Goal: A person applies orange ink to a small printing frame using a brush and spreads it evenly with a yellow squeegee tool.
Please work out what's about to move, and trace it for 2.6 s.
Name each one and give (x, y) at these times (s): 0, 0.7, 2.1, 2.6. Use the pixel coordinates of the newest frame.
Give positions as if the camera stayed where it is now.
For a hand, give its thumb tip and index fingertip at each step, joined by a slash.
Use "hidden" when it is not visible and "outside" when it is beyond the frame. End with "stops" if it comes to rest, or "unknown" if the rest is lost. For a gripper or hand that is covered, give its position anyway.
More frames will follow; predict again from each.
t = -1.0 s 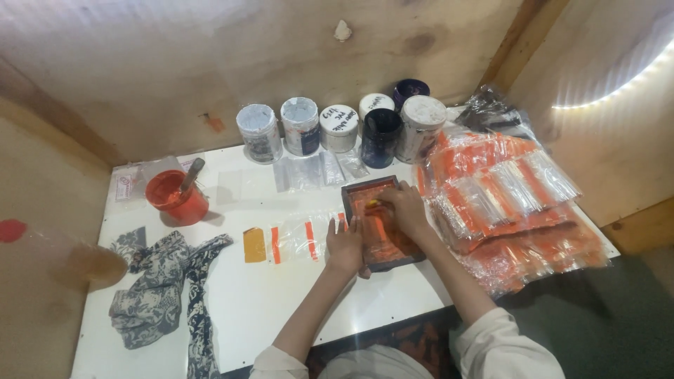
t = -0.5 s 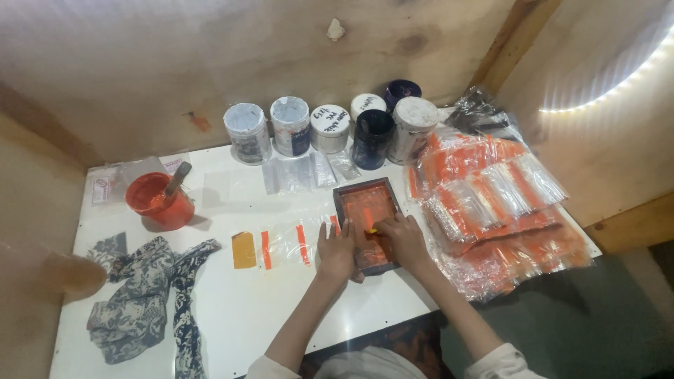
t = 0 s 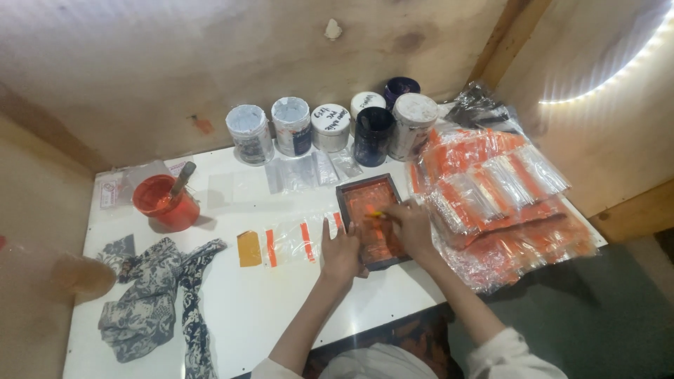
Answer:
yellow squeegee: (376, 214) (376, 194) (376, 224) (374, 206)
right hand: (389, 216)/(384, 213) (385, 195)/(380, 192) (387, 218)/(380, 217) (386, 203)/(382, 200)

